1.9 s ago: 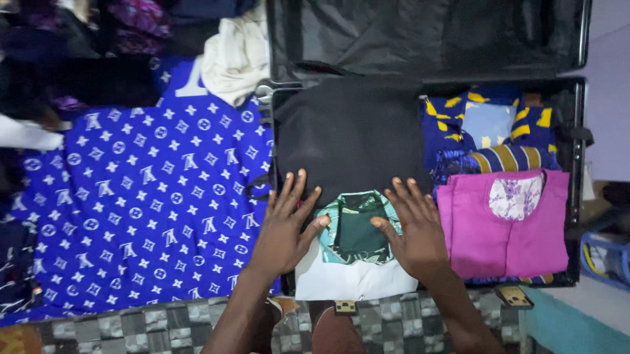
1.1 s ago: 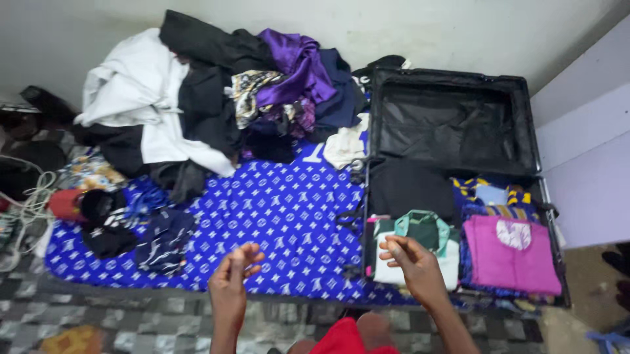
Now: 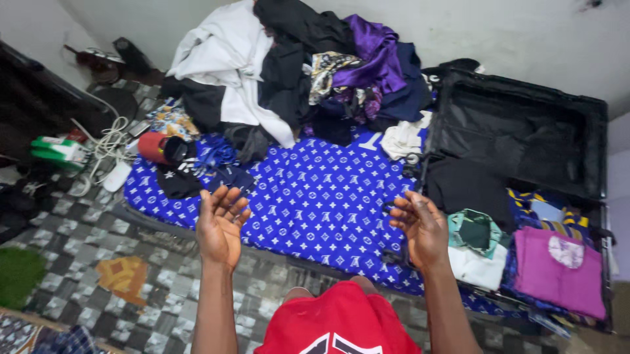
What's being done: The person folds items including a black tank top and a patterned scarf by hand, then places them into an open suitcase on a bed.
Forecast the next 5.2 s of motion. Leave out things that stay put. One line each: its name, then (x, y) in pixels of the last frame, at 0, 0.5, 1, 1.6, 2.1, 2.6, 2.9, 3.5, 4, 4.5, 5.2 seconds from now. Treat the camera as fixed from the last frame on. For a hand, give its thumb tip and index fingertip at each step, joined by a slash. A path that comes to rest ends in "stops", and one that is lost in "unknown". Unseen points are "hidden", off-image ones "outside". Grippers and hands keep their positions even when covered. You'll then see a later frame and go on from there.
black garment: (332, 129) (332, 129) (332, 129) (332, 129) (332, 129) (332, 129) (332, 129) (332, 129) (332, 129) (332, 129) (319, 128)
left hand: (201, 196)/(224, 189) (266, 165)/(291, 164) (394, 186)/(419, 200) (572, 348)/outside outside (492, 336)/(507, 349) (366, 239)/(385, 248) (217, 209)/(236, 206) (261, 176)/(273, 177) (278, 132)/(284, 137) (326, 136)/(321, 128)
right hand: (419, 198)/(407, 194) (515, 232)/(502, 221) outside unknown

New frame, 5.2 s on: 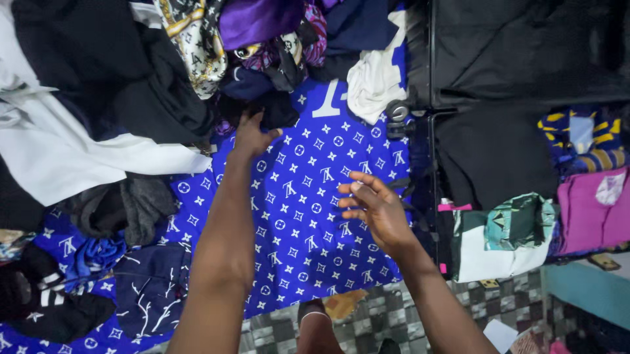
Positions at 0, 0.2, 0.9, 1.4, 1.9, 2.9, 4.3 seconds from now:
black garment: (258, 108) (252, 112) (357, 296) outside outside outside outside
left hand: (279, 130)/(262, 110) (291, 147)/(289, 143) outside outside outside outside outside
right hand: (355, 189)/(350, 177) (351, 211)/(342, 204) (404, 343)/(378, 323) outside outside outside outside

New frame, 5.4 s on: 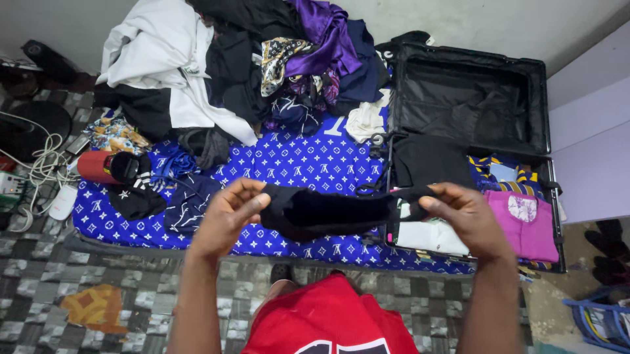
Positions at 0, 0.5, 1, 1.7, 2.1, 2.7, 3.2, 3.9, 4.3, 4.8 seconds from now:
black garment: (335, 211) (339, 205) (324, 203) (334, 194) (341, 204) (329, 217) (310, 194) (293, 195) (304, 212) (317, 228)
left hand: (262, 193)/(263, 185) (287, 182)/(314, 180) (281, 201)/(299, 199) (318, 180)/(342, 182) (329, 195)/(329, 184) (319, 203)/(314, 193) (319, 207)/(300, 179) (269, 194)/(276, 180) (285, 212)/(276, 202) (293, 214)/(304, 204)
right hand: (429, 199)/(425, 190) (396, 186)/(365, 183) (372, 200)/(364, 188) (369, 199)/(346, 193) (387, 200)/(346, 190) (349, 207)/(336, 201) (331, 221)/(332, 198) (331, 209)/(313, 205) (331, 214)/(319, 201) (342, 224)/(325, 214)

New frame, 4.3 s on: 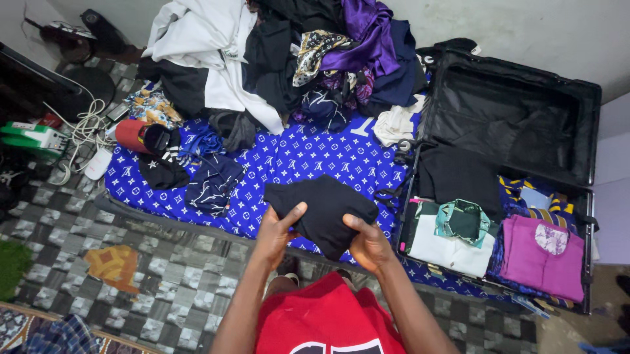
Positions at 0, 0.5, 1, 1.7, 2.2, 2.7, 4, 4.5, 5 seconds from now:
black garment: (322, 211) (333, 230) (352, 246) (476, 307) (537, 330) (518, 243) (504, 217) (509, 200) (509, 200)
left hand: (303, 209)/(295, 197) (311, 212)/(324, 202) (348, 231)/(359, 225) (478, 307)/(468, 282) (551, 320)/(549, 303) (531, 224)/(529, 215) (514, 235)/(514, 205) (511, 232)/(497, 217) (513, 251)/(501, 242)
right hand: (349, 218)/(338, 202) (359, 229)/(343, 216) (380, 261)/(375, 242) (507, 331)/(515, 312) outside/(564, 348) (541, 265)/(533, 261) (510, 238)/(519, 223) (530, 271)/(533, 259) (608, 294)/(587, 279)

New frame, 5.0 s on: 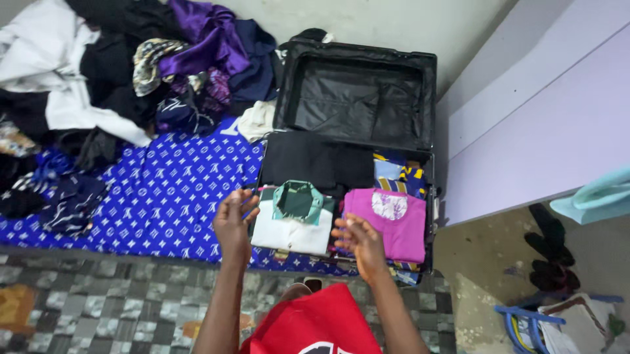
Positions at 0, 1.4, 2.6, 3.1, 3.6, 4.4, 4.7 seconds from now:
black tank top: hidden hidden (169, 53) (212, 83) (163, 97) (106, 147) (71, 155)
black, white and gold patterned scarf: (136, 51) (136, 51) (136, 51) (147, 122) (144, 115) (146, 90) (146, 90)
left hand: (233, 195)/(241, 191) outside (150, 74)/(143, 49) (190, 131)/(191, 114) (190, 129)/(189, 117) (122, 213)/(141, 209) (69, 155)/(102, 160)
right hand: (351, 224)/(346, 215) (164, 187)/(167, 181) (184, 107)/(191, 108) (224, 103)/(232, 95) (187, 136)/(184, 139) (148, 188)/(158, 178) (145, 193)/(139, 186)

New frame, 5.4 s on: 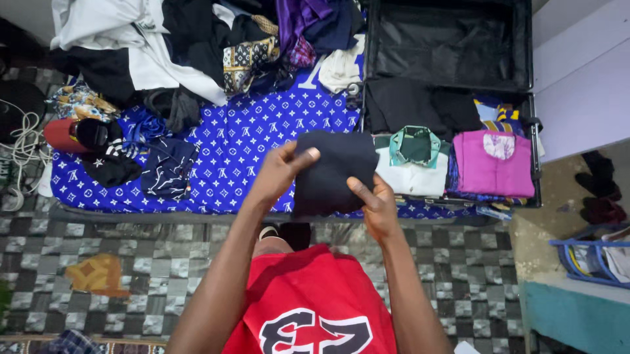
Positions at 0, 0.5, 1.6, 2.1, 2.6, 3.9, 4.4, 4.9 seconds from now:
black tank top: (333, 175) (307, 192) (252, 140) (284, 139) (314, 149) (258, 126) (283, 153) (286, 157)
left hand: (317, 158)/(314, 150) (302, 181)/(315, 176) (258, 141)/(264, 145) (215, 110)/(224, 111) (269, 136)/(258, 110) (229, 143)/(221, 118) (258, 193)/(244, 192) (259, 195)/(251, 204)
right hand: (353, 184)/(351, 168) (307, 201)/(310, 174) (268, 162)/(275, 164) (379, 162)/(388, 166) (366, 171)/(380, 144) (312, 150)/(323, 130) (307, 190)/(319, 177) (311, 192)/(319, 179)

